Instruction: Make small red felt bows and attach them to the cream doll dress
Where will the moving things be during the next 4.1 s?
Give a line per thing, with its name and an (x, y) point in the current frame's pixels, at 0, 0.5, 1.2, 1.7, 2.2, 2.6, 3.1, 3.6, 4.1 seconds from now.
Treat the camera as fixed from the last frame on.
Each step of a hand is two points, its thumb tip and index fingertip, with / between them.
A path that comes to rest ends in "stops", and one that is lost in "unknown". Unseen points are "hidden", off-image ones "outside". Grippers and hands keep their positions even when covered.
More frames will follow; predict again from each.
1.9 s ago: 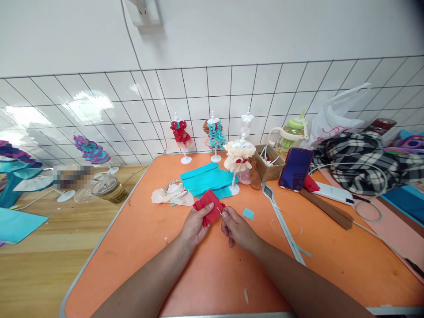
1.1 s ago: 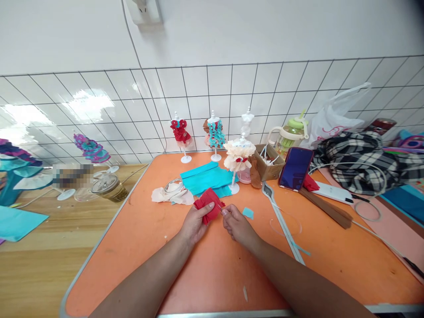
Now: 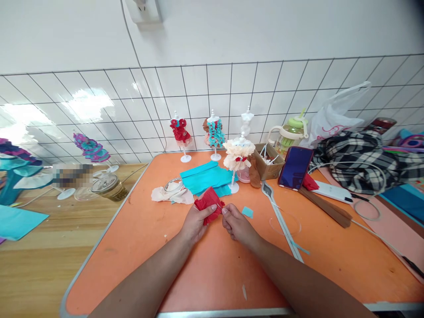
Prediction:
black thread snips: (221, 210) (222, 210) (222, 211) (222, 211) (223, 211) (229, 216) (230, 212) (228, 215) (228, 217)
left hand: (217, 205)/(213, 192) (216, 205)/(213, 193) (214, 202)/(211, 198) (213, 202)/(211, 196) (210, 200)/(208, 193) (215, 204)/(211, 192) (207, 199)/(204, 191) (210, 200)/(207, 193) (209, 199)/(204, 187)
right hand: (221, 207)/(225, 216) (222, 207)/(226, 215) (221, 207)/(227, 215) (223, 207)/(225, 214) (223, 206)/(224, 211) (226, 204)/(226, 212) (229, 201)/(229, 209) (225, 205)/(226, 215) (225, 205)/(221, 215)

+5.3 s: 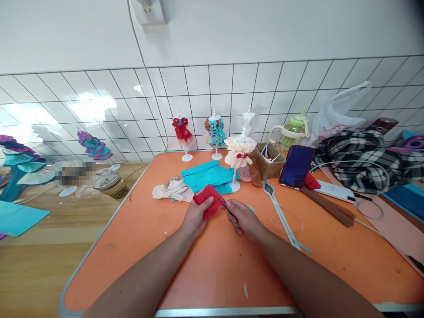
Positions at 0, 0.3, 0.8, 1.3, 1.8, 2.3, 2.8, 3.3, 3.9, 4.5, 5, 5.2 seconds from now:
red felt piece: (209, 199) (207, 198) (209, 200) (213, 201) (211, 203) (210, 210) (212, 212) (217, 208) (221, 209) stops
black thread snips: (230, 212) (230, 212) (229, 212) (228, 206) stops
left hand: (213, 197)/(211, 190) (212, 197)/(209, 188) (213, 200)/(211, 190) (219, 205)/(215, 190) (216, 202)/(214, 194) (213, 205)/(216, 201) (218, 208)/(218, 194) (219, 207)/(218, 189) (224, 215)/(215, 183) (221, 209)/(210, 179) (224, 210)/(207, 179) (224, 210)/(206, 179)
right hand: (227, 200)/(223, 209) (228, 201)/(223, 209) (227, 203)/(223, 210) (225, 203)/(227, 208) (224, 204)/(225, 207) (225, 203)/(225, 207) (228, 206)/(227, 210) stops

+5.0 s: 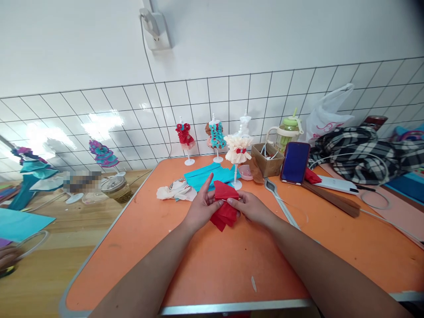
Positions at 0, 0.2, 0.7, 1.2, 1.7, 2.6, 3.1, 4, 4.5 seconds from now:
left hand: (226, 200)/(209, 175) (226, 200)/(208, 175) (221, 193)/(206, 176) (222, 193)/(207, 176) (219, 191)/(205, 175) (228, 203)/(211, 178) (225, 198)/(223, 189) (224, 197)/(221, 196) (224, 195)/(223, 197)

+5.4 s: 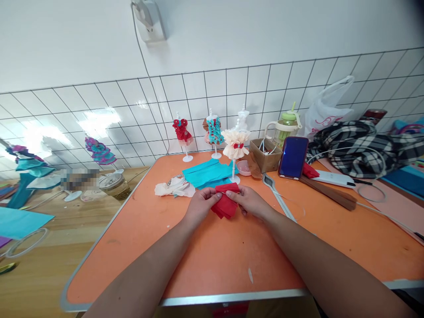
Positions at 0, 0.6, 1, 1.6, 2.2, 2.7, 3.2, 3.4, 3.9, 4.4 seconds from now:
red felt piece: (226, 201) (227, 202) (227, 203) (225, 202) (228, 206) (238, 212) (235, 219) (234, 221) (234, 220) (227, 213)
red felt piece: hidden hidden hidden hidden hidden (219, 208) (195, 199) (194, 203) (209, 204) (195, 192)
black thread snips: hidden hidden hidden (228, 193) (228, 194) (237, 186) (232, 208) stops
cream fabric scrap: (173, 188) (173, 188) (173, 188) (173, 188) (173, 188) (173, 188) (173, 188) (185, 190) (181, 213) (162, 193)
left hand: (223, 194)/(222, 194) (226, 196)/(224, 197) (226, 197)/(223, 201) (222, 192)/(224, 188) (228, 199)/(228, 193) (218, 194)/(219, 194) (175, 188)/(179, 180) (177, 189)/(178, 187) (195, 208)/(194, 201) (189, 196)/(190, 191)
right hand: (226, 192)/(223, 192) (226, 193)/(223, 193) (226, 194)/(223, 194) (227, 190)/(226, 195) (226, 193)/(229, 199) (229, 189)/(233, 194) (229, 213)/(230, 210) (229, 215)/(231, 210) (228, 215)/(230, 210) (227, 215)/(226, 206)

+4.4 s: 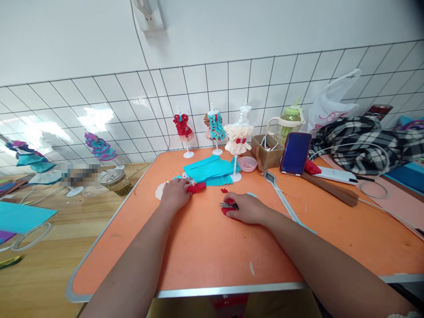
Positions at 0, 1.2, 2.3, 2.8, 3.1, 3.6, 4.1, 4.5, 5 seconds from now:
red felt piece: (229, 208) (231, 210) (210, 179) (208, 178) (200, 175) (202, 176) (204, 177) stops
black thread snips: (231, 205) (237, 190) (231, 206) (228, 199) (280, 198) (285, 194) (268, 178) (281, 170) (237, 210)
small light blue scrap: (252, 194) (252, 194) (252, 194) (252, 194) (261, 196) (276, 199) (261, 186) (265, 186) (265, 186)
left hand: (190, 192)/(191, 187) (230, 204)/(231, 204) (218, 188)/(215, 180) (215, 186)/(212, 177) (208, 182)/(203, 175) (210, 182)/(207, 174) (212, 184)/(207, 175) (215, 185)/(210, 176) (215, 185)/(211, 177)
right hand: (228, 211)/(227, 202) (228, 196)/(231, 196) (226, 192)/(224, 203) (226, 195)/(226, 203) (275, 208)/(270, 199) (277, 203)/(276, 196) (264, 181)/(261, 177) (277, 173)/(273, 171) (228, 198)/(230, 204)

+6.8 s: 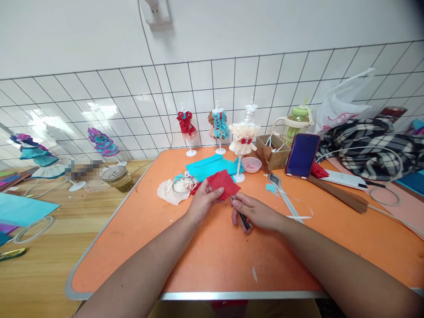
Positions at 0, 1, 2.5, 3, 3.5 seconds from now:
right hand: (231, 200)/(232, 207) (233, 199)/(230, 206) (231, 198)/(236, 222) (233, 198)/(232, 207) (233, 199)/(233, 208)

